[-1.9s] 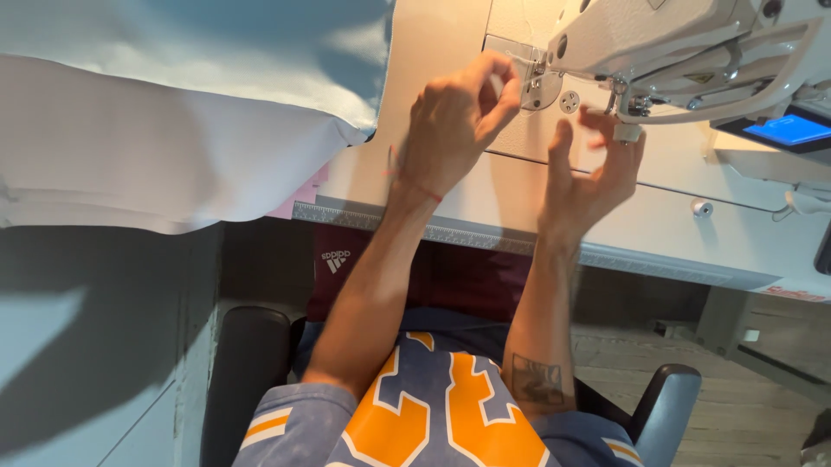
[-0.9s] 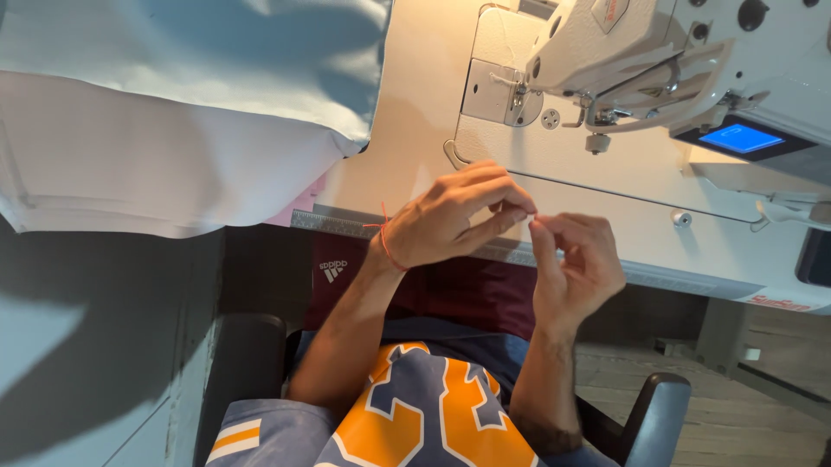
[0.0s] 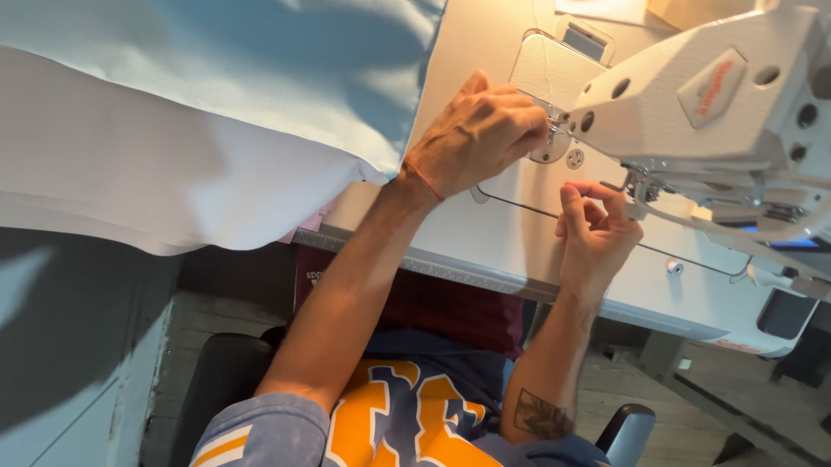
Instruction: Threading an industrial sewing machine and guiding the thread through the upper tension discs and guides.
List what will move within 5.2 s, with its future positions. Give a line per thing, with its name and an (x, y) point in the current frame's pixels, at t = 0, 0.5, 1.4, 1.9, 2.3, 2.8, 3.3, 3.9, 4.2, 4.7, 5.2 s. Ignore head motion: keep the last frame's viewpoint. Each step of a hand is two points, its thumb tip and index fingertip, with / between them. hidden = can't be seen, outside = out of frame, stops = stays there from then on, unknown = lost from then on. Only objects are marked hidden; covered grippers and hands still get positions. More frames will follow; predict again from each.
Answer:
white sewing thread: (556, 145) (551, 134) (552, 150) (547, 149) (558, 148) (554, 145) (554, 139) (549, 139) (544, 142) (536, 144) (536, 144)
left hand: (548, 142)/(533, 141) (545, 153)/(537, 149) (546, 158)/(529, 157) (541, 154)/(528, 152) (537, 150)/(523, 152) (536, 148)/(523, 148) (537, 127)/(523, 122) (523, 115)/(503, 121) (516, 118)/(501, 116) (506, 118)/(484, 126) (506, 118)/(483, 126)

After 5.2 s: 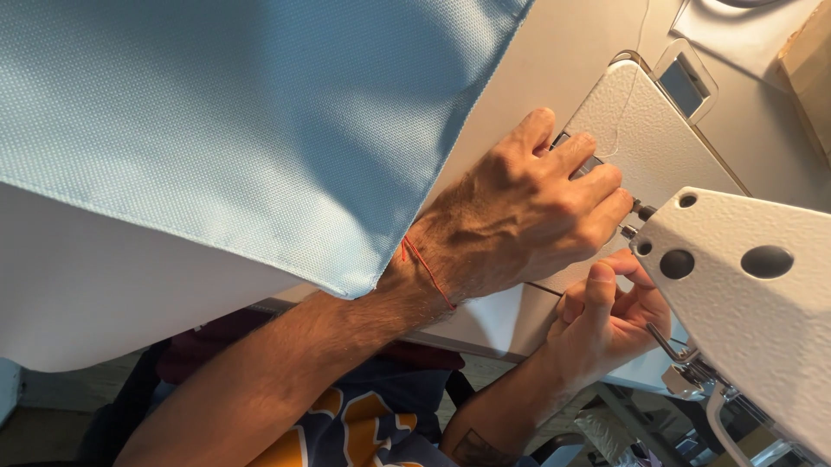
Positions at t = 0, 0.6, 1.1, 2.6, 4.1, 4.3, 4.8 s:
white sewing thread: (615, 241) (616, 240) (630, 222) (651, 221) (718, 349) (784, 398) (769, 194)
left hand: (607, 209)/(566, 208) (619, 220)/(573, 209) (617, 210)/(582, 202) (623, 214)/(604, 202) (563, 326)/(570, 322) (578, 354)/(563, 345) (706, 90)/(709, 70)
right hand: (600, 267)/(625, 267) (603, 259)/(621, 259) (609, 224)/(639, 216) (610, 218)/(660, 207) (585, 317)/(606, 291) (563, 307)/(589, 269) (547, 334)/(591, 281)

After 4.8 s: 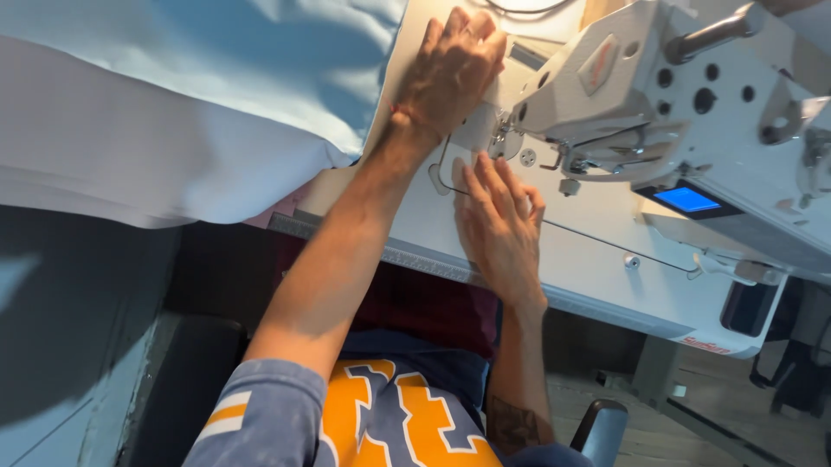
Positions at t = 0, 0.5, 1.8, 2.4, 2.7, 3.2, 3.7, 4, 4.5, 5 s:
white sewing thread: (500, 91) (498, 110) (486, 108) (466, 86) stops
metal slide plate: (476, 127) (476, 127) (476, 127) (476, 127) (476, 127) (460, 133) (453, 134) (447, 126) (446, 130) (447, 123)
left hand: (498, 55)/(492, 46) (481, 94)/(509, 82) (453, 92)/(467, 48) (484, 201)/(484, 193) (425, 307)/(434, 311) (419, 263)/(426, 258) (379, 270)/(386, 262) (364, 276)/(371, 266) (371, 265)/(375, 252) (375, 256)/(379, 241)
right hand: (464, 214)/(469, 172) (475, 236)/(483, 198) (479, 235)/(490, 202) (480, 237)/(493, 204) (472, 209)/(487, 172) (435, 184)/(475, 148) (427, 184)/(468, 140) (426, 177)/(460, 135) (424, 178)/(446, 139) (420, 172)/(462, 124)

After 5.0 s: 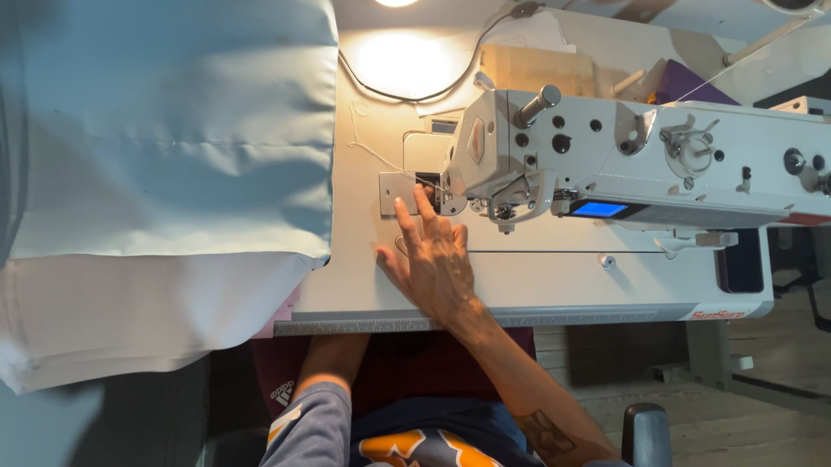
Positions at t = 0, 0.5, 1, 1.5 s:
left hand: (384, 318)/(384, 301) (363, 322)/(359, 304) (377, 317)/(372, 298) (378, 312)/(371, 294)
right hand: (380, 255)/(400, 204) (335, 222)/(360, 157) (334, 220)/(356, 164) (333, 220)/(355, 164)

